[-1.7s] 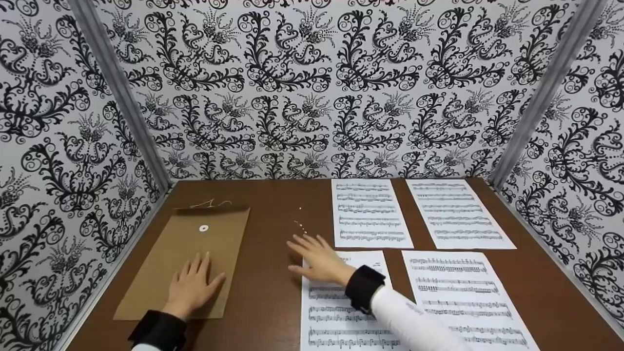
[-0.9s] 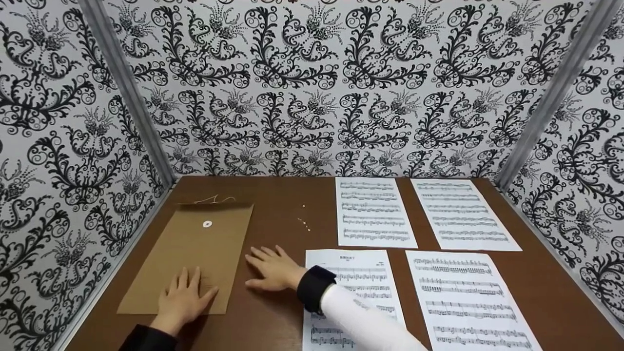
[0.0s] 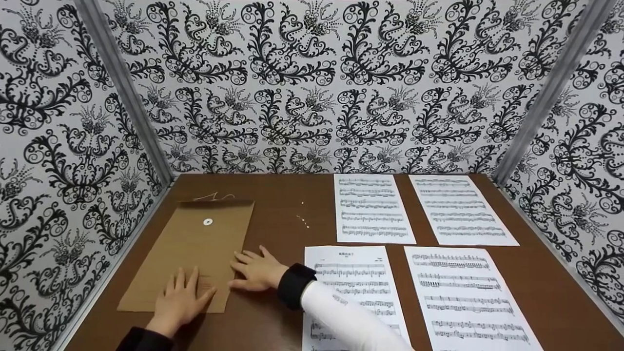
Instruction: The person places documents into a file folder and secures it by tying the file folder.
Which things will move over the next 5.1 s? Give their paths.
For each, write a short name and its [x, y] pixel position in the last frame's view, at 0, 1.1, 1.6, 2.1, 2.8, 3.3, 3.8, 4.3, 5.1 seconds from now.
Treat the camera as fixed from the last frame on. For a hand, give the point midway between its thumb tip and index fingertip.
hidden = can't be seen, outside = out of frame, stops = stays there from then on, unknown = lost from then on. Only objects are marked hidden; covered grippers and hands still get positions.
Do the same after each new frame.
brown string-tie file envelope: [194, 253] [205, 253] [211, 253] [214, 254] [215, 256] [216, 255] [217, 255] [219, 256] [223, 257]
left hand: [208, 281] [212, 272] stops
right hand: [230, 276] [229, 289] [226, 301] [230, 295] [254, 256] [256, 259] [255, 269] [251, 285] [238, 306]

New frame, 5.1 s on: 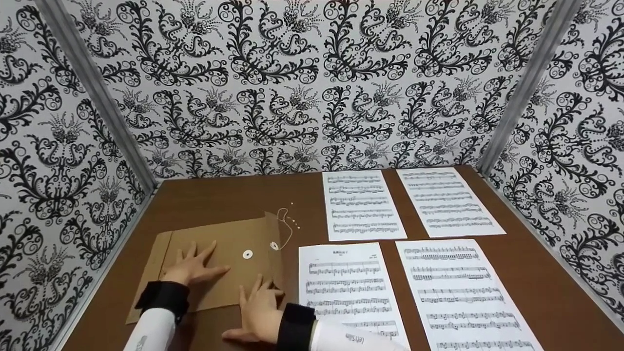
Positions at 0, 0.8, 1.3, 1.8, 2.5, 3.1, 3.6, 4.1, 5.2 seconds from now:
right hand: [231, 314] [237, 322] [259, 290] [276, 271] [287, 269] [288, 276] [290, 275] [288, 270] [286, 258]

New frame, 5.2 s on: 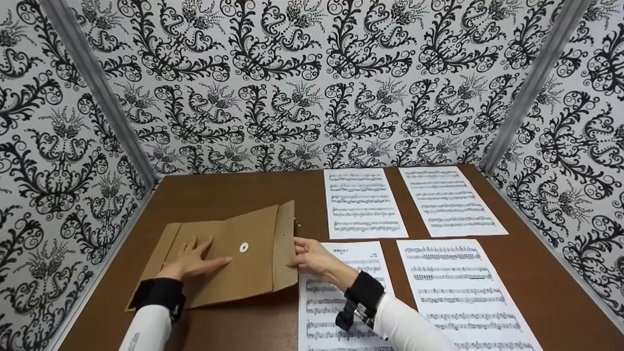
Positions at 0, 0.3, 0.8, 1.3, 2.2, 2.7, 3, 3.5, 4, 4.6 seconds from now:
left hand: [220, 250] [227, 245] [262, 241] [271, 251] [267, 245] [264, 244] [266, 243] [260, 240] [258, 235] [260, 240]
right hand: [287, 255] [287, 253] [283, 253] [283, 252] [280, 249] [275, 251] stops

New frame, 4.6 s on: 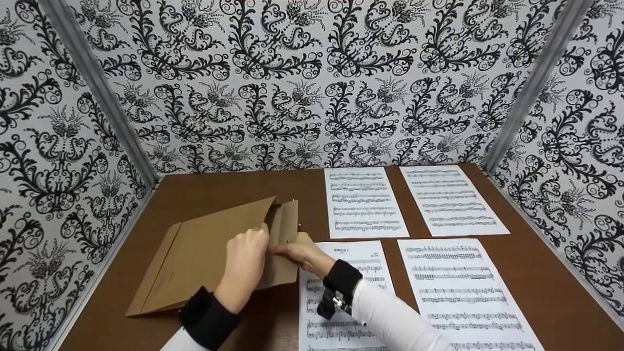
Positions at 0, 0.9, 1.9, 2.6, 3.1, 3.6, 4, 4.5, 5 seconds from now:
left hand: [260, 239] [261, 233] [273, 259] [275, 262] [276, 266] [285, 269] [307, 281] [323, 308] [324, 319]
right hand: [271, 251] [272, 248] [288, 254] [286, 254] [288, 258] [304, 254] [330, 260] [359, 264] [378, 260]

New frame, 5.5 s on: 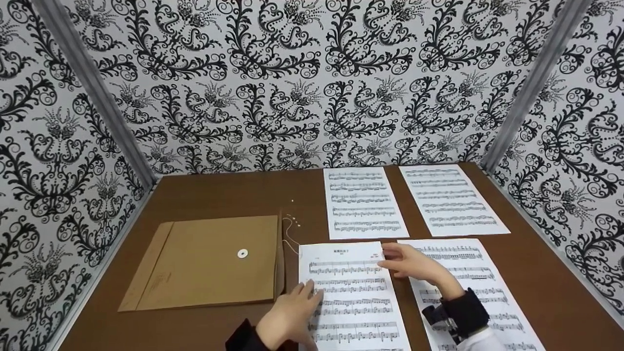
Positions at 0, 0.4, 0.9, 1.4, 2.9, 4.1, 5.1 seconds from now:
sheet music page with title: [349, 295] [349, 295] [348, 293] [348, 291] [360, 264] [355, 249] [334, 260]
left hand: [323, 322] [324, 322] [324, 323] [324, 323] [314, 290] [306, 252] [283, 254]
right hand: [382, 258] [385, 253] [371, 262] [362, 274] [384, 239] [388, 235] [393, 243]

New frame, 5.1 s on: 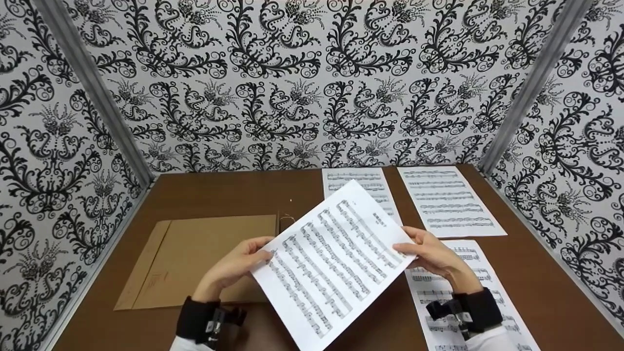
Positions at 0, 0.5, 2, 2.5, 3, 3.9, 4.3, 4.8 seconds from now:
sheet music page with title: [332, 260] [330, 262] [329, 233] [331, 241] [337, 250] [338, 254] [332, 246] [326, 239]
left hand: [281, 253] [278, 253] [287, 240] [286, 242] [292, 248] [291, 254] [270, 257] [270, 255]
right hand: [391, 243] [387, 251] [388, 237] [389, 237] [384, 238] [376, 244] [369, 237] [361, 228]

